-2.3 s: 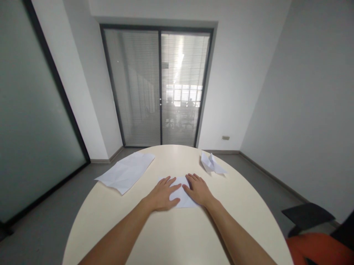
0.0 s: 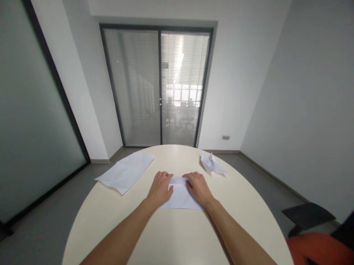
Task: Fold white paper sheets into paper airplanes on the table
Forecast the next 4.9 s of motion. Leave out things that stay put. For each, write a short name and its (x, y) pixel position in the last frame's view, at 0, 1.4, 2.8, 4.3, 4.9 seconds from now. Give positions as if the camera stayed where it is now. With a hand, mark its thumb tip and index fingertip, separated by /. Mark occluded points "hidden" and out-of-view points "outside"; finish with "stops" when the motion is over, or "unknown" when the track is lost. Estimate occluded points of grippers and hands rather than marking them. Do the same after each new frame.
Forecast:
white paper sheet: (179, 192) (181, 183) (181, 183) (178, 175) (181, 172)
left hand: (171, 186)/(174, 177) (180, 194)/(181, 183) (177, 191)/(177, 180) (171, 179)/(171, 181) (166, 172)/(167, 173)
right hand: (189, 182)/(183, 178) (177, 186)/(176, 178) (187, 183)/(191, 175) (190, 182)/(187, 179) (193, 175)/(194, 176)

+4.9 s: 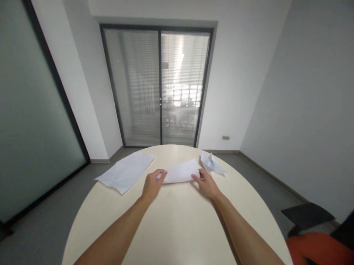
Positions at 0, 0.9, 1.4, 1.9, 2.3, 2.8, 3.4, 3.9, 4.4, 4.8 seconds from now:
white paper sheet: (180, 172) (176, 180) (178, 180) (179, 184) (176, 183) (176, 182) (176, 181) (175, 181) stops
left hand: (166, 172)/(167, 173) (162, 175)/(164, 174) (180, 197)/(183, 192) (176, 190)/(175, 179) (173, 188)/(170, 178) (169, 184)/(167, 176) (171, 186)/(171, 177) (170, 184)/(169, 177) (170, 182)/(168, 176) (174, 187)/(175, 183)
right hand: (193, 175)/(194, 176) (190, 178)/(188, 173) (190, 182)/(186, 179) (184, 186)/(182, 178) (184, 186)/(180, 179) (184, 188)/(182, 178) (184, 188)/(182, 178) (180, 199)/(178, 182) (179, 200)/(177, 183) (181, 195)/(178, 184)

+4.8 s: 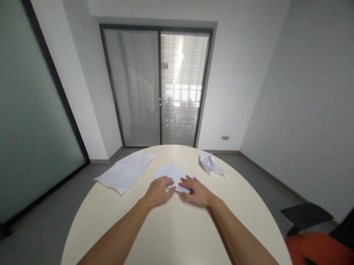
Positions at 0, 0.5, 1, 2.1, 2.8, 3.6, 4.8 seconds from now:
left hand: (174, 187)/(175, 183) (172, 188)/(174, 184) (172, 185)/(174, 187) (173, 187)/(178, 185) (179, 201)/(185, 192) (177, 196)/(179, 184) (175, 189)/(177, 181)
right hand: (181, 196)/(178, 184) (184, 185)/(183, 189) (186, 181)/(184, 182) (180, 190)/(175, 186) (183, 188)/(182, 179) (184, 186)/(183, 178) (183, 184)/(179, 183)

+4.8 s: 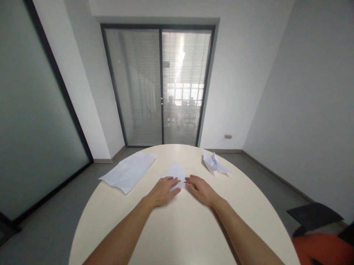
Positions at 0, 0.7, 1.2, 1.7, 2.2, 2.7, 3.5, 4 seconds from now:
white paper sheet: (178, 177) (179, 178) (181, 181) (181, 180) (181, 180) (180, 180) (182, 183) (183, 184)
left hand: (179, 188)/(181, 181) (174, 185)/(175, 172) (176, 189)/(181, 185) (178, 187)/(181, 185) (177, 186)/(179, 183) (180, 191)/(178, 182) (178, 189)/(181, 182) (181, 196)/(185, 189)
right hand: (187, 184)/(183, 183) (188, 186)/(185, 185) (186, 192)/(183, 190) (184, 193)/(184, 178) (189, 184)/(186, 181) (184, 192)/(183, 181) (189, 186)/(186, 184) (191, 184)/(191, 174)

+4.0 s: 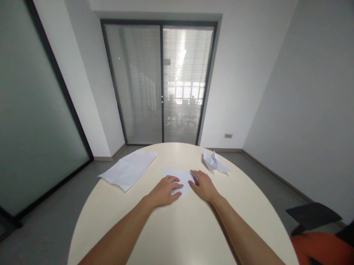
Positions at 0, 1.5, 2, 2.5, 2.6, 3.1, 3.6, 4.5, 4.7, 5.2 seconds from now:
left hand: (180, 194)/(184, 187) (182, 198)/(184, 188) (181, 195)/(186, 188) (180, 194)/(182, 179) (180, 194)/(182, 179) (181, 196)/(182, 182) (181, 192)/(178, 178) stops
right hand: (190, 182)/(190, 172) (191, 182)/(186, 178) (189, 184)/(181, 181) (185, 187)/(179, 179) (182, 188)/(179, 178) (185, 183)/(186, 175) (186, 184)/(189, 174) (185, 186)/(189, 173) (182, 192)/(183, 177) (183, 195)/(183, 177)

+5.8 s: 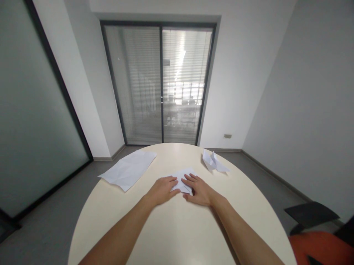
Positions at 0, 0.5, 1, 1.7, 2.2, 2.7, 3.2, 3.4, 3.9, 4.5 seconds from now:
left hand: (179, 190)/(180, 183) (177, 187)/(179, 182) (172, 177)/(174, 177) (172, 181)/(171, 175) (176, 181)/(172, 186) (179, 191)/(183, 189) (175, 185)/(177, 186) (175, 187)/(176, 179) (174, 186)/(170, 174) (177, 190)/(177, 179)
right hand: (185, 197)/(182, 179) (188, 182)/(185, 180) (192, 178)/(191, 178) (196, 174)/(198, 166) (187, 181)/(186, 177) (188, 183)/(185, 177) (187, 183)/(183, 180) (187, 183)/(181, 181) (184, 194)/(180, 184) (184, 197)/(179, 183)

